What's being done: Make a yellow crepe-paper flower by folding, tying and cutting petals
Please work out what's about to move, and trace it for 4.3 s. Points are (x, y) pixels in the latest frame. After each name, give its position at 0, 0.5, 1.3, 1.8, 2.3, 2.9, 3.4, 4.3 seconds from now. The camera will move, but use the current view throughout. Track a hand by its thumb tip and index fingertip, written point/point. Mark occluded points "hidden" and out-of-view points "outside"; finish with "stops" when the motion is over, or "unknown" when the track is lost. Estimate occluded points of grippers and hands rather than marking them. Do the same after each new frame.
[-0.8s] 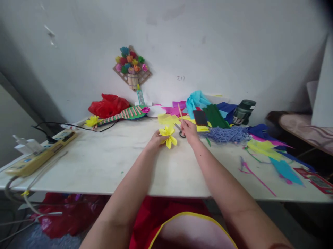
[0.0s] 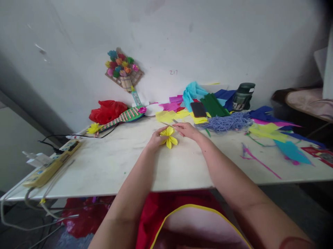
yellow crepe-paper flower: (169, 137) (168, 139) (167, 144) stops
thin wooden stick: (173, 127) (172, 128) (170, 131) stops
left hand: (170, 137)/(168, 128) (169, 136)/(169, 131) (170, 136)/(171, 136) (167, 134)/(169, 136) stops
right hand: (174, 128)/(172, 127) (174, 130)/(170, 128) (173, 133)/(168, 132) (172, 134)/(167, 132) (172, 134)/(167, 132) stops

